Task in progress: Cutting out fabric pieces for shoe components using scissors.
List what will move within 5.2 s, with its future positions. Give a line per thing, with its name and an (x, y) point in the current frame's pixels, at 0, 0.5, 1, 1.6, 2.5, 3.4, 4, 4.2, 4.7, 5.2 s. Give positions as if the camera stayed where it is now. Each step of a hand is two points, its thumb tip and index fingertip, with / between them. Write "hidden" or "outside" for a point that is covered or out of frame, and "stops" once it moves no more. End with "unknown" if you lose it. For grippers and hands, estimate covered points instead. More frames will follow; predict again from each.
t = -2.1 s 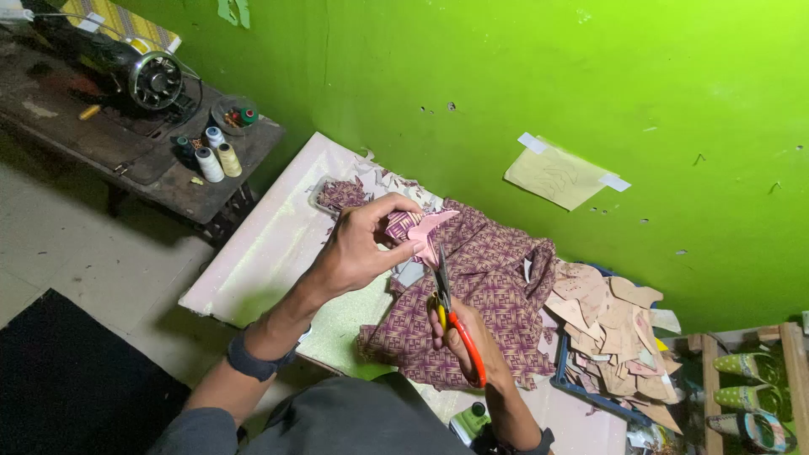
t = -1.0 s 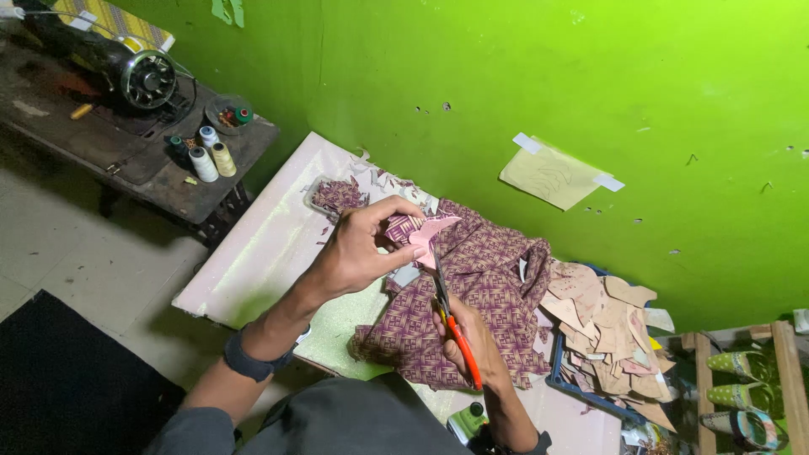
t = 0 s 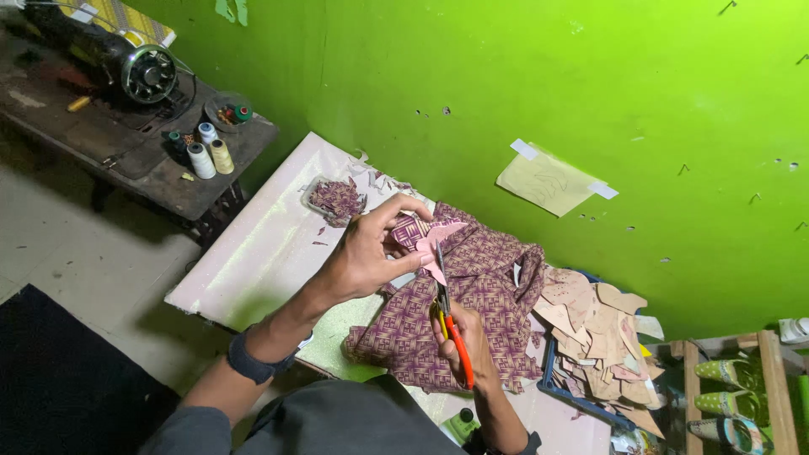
scissors with orange and yellow handles: (446, 310) (446, 308) (487, 271) (486, 278) (443, 348) (438, 352) stops
pink pattern template: (431, 245) (433, 251) (422, 281) (414, 287) (389, 268) (380, 297) (381, 302) (381, 305) stops
small purple patterned fabric piece: (410, 233) (414, 237) (405, 263) (405, 266) (391, 240) (402, 271) (405, 276) (406, 276) (408, 278) (409, 283)
left hand: (429, 257)/(429, 219) (430, 264)/(420, 202) (413, 290)/(418, 225) (422, 283)/(414, 272) (396, 259)/(389, 258) (397, 294)/(387, 292) (399, 298)/(390, 297) (399, 303)/(393, 299) (401, 305)/(391, 298) (401, 310)/(395, 304)
right hand: (444, 344)/(440, 330) (442, 343)/(434, 327) (449, 289)/(456, 284) (441, 280)/(456, 276) (460, 379)/(449, 374) (468, 387)/(449, 371) (461, 392)/(454, 374) (462, 396)/(452, 372) stops

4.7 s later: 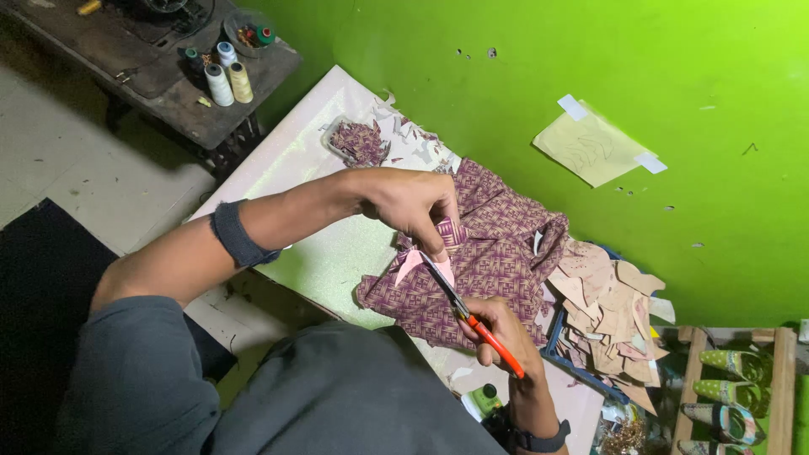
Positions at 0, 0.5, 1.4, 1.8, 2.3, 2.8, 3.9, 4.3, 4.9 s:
scissors with orange and yellow handles: (464, 313) (465, 313) (500, 264) (466, 271) (471, 281) (465, 282) (451, 255) (457, 259) (483, 244)
pink pattern template: (420, 262) (422, 265) (433, 194) (427, 181) (421, 179) (428, 193) (443, 210) (449, 212) (437, 199)
small purple patterned fabric piece: (450, 234) (452, 239) (407, 177) (393, 171) (386, 170) (397, 180) (410, 201) (413, 203) (403, 196)
left hand: (440, 262)/(430, 253) (440, 267)/(434, 260) (432, 183)/(429, 181) (418, 173)/(417, 169) (412, 172)/(410, 163) (420, 183)/(420, 171) (430, 204)/(424, 201) (442, 205)/(437, 200) (426, 193)/(420, 194)
right hand: (489, 361)/(482, 333) (489, 363)/(484, 331) (467, 277)/(479, 273) (455, 293)/(464, 285) (467, 306)/(470, 297) (463, 306)/(465, 298) (442, 290)/(455, 263) (447, 294)/(433, 238) (481, 281)/(449, 249)

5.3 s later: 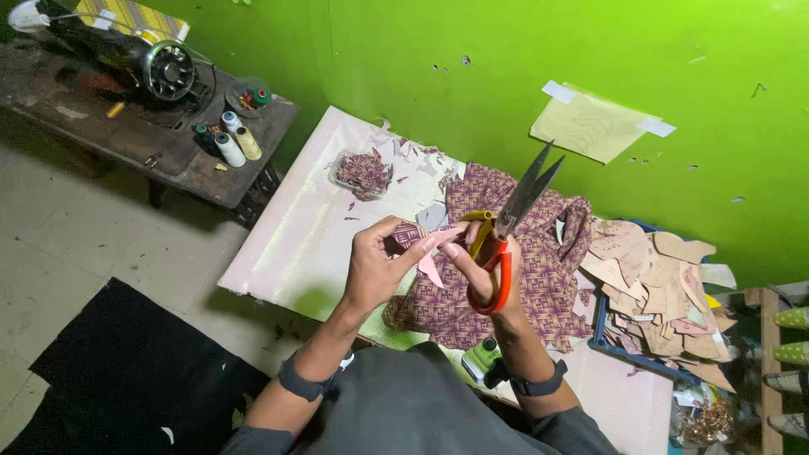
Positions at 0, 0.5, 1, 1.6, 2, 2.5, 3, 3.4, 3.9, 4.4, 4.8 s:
scissors with orange and yellow handles: (498, 233) (479, 240) (490, 238) (458, 279) (454, 284) (454, 283) (463, 291) (463, 294) (461, 294) (455, 284) (452, 281)
pink pattern template: (430, 246) (428, 243) (422, 238) (405, 224) (410, 229) (414, 231) (413, 238) (411, 244) stops
small purple patterned fabric piece: (408, 234) (421, 227) (435, 217) (420, 201) (429, 207) (432, 207) (436, 220) (436, 230) (431, 240) (410, 233) (406, 234)
left hand: (430, 239)/(425, 239) (429, 241)/(423, 225) (428, 240)/(422, 220) (409, 225)/(405, 206) (413, 231)/(413, 211) (418, 233)/(415, 213) (418, 242)/(411, 208) (419, 249)/(407, 198) (423, 257)/(410, 190) (422, 250)/(399, 185) (420, 250)/(398, 185)
right hand: (451, 250)/(465, 244) (439, 254)/(459, 248) (445, 245)/(463, 244) (464, 305)/(445, 294) (451, 312)/(448, 299) (454, 313)/(452, 308) (466, 322)/(466, 313) (466, 327)/(469, 313) (457, 328)/(463, 313) (451, 315)/(457, 312) (443, 308)/(449, 300)

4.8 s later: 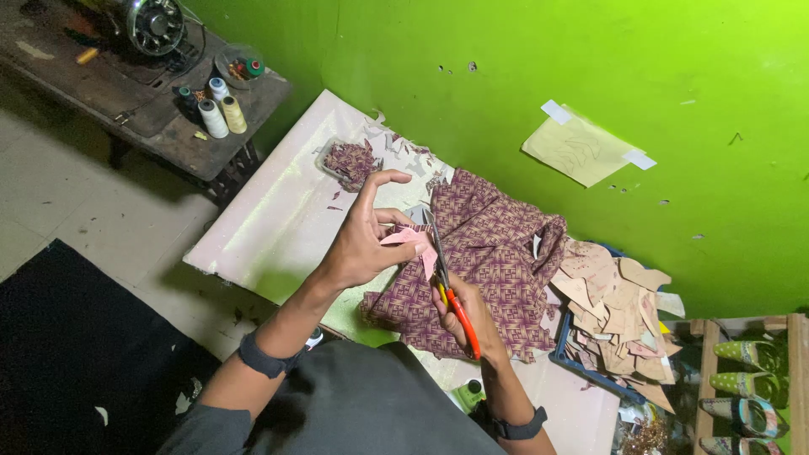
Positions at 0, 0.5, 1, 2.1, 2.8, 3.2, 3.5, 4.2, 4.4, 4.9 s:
scissors with orange and yellow handles: (445, 282) (445, 290) (443, 291) (447, 291) (483, 255) (481, 257) (454, 271) (439, 288) stops
pink pattern template: (416, 243) (412, 247) (405, 255) (399, 266) (426, 258) (423, 252) (406, 235) (407, 242) (409, 243) (410, 249)
small purple patterned fabric piece: (410, 230) hidden hidden hidden (424, 238) (432, 239) (414, 221) (417, 224) hidden hidden
left hand: (422, 248)/(409, 180) (416, 256)/(412, 183) (411, 262)/(415, 178) (403, 277)/(418, 184) (422, 259)/(420, 224) (428, 249)/(427, 239) (407, 230)/(405, 221) (412, 236)/(409, 226) (414, 239)/(412, 227) (415, 243)/(413, 230)
right hand: (436, 308)/(438, 300) (454, 324)/(444, 315) (448, 325)/(443, 311) (456, 333)/(448, 318) (438, 262)/(448, 257) (436, 257)/(447, 251) (450, 284)/(442, 283) (443, 312)/(443, 312) (440, 307)/(443, 306) (433, 311)/(445, 306)

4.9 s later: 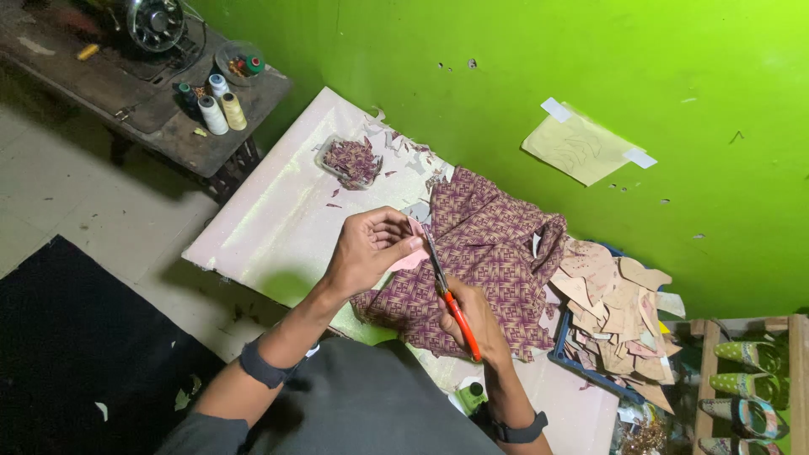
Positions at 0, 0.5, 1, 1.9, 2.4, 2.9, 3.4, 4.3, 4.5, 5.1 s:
scissors with orange and yellow handles: (444, 287) (447, 277) (444, 289) (446, 292) (441, 289) (450, 283) (476, 358) (510, 375) stops
pink pattern template: (412, 249) (424, 244) (414, 256) (408, 263) (417, 261) (410, 247) (428, 310) (550, 371) (552, 376) (526, 364)
left hand: (417, 243)/(415, 230) (425, 237)/(425, 227) (418, 249)/(415, 235) (414, 260)/(411, 245) (420, 260)/(417, 247) (414, 246)/(412, 234) (435, 307)/(434, 306) (553, 377)/(547, 369) (556, 382)/(551, 375) (524, 358)/(519, 358)
right hand: (434, 312)/(446, 306) (437, 303)/(444, 309) (454, 328)/(444, 309) (450, 333)/(456, 317) (448, 329)/(437, 312) (433, 296)/(448, 312) (481, 358)/(492, 365) (535, 398)/(545, 390) (538, 400)/(549, 397) (539, 357)/(537, 354)

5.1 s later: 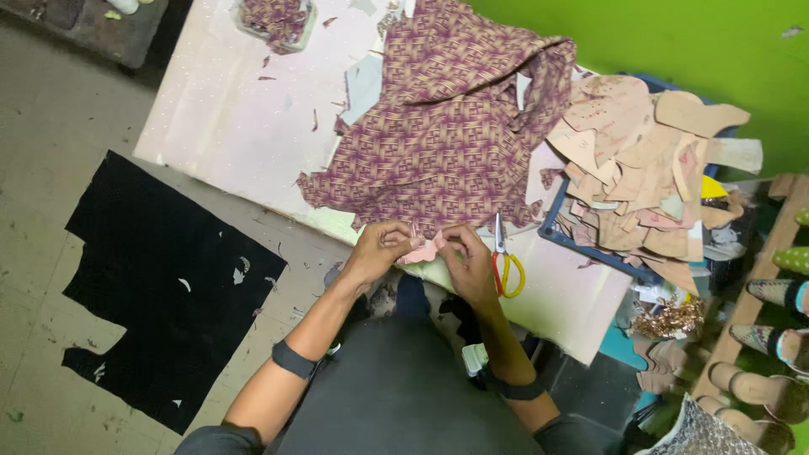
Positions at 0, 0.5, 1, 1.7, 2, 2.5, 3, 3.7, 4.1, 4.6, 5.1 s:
pink pattern template: (421, 250) (274, 226) hidden hidden hidden (264, 73) (273, 180) (352, 260) (424, 245) (393, 203) hidden
small purple patterned fabric piece: (418, 236) (257, 228) (163, 187) outside outside hidden hidden hidden hidden hidden hidden
large purple patterned cloth: (449, 124) (449, 124) (449, 124) (449, 124) (449, 124) (449, 124) (449, 124) (433, 118) (438, 138) (443, 130) (441, 115)
left hand: (419, 244)/(416, 244) (248, 234)/(253, 215) (138, 186)/(135, 163) outside outside (172, 23)/(188, 31) (214, 160)/(221, 152) (306, 183)/(292, 175) (309, 169)/(304, 171) (316, 175)/(317, 172) (270, 98)/(286, 98)
right hand: (436, 241)/(437, 238) (282, 227)/(280, 216) (182, 191)/(187, 188) outside outside (266, 51)/(275, 40) (285, 184)/(289, 168) (365, 244)/(364, 240) (427, 222)/(425, 216) (378, 195)/(382, 184) (350, 155)/(361, 140)

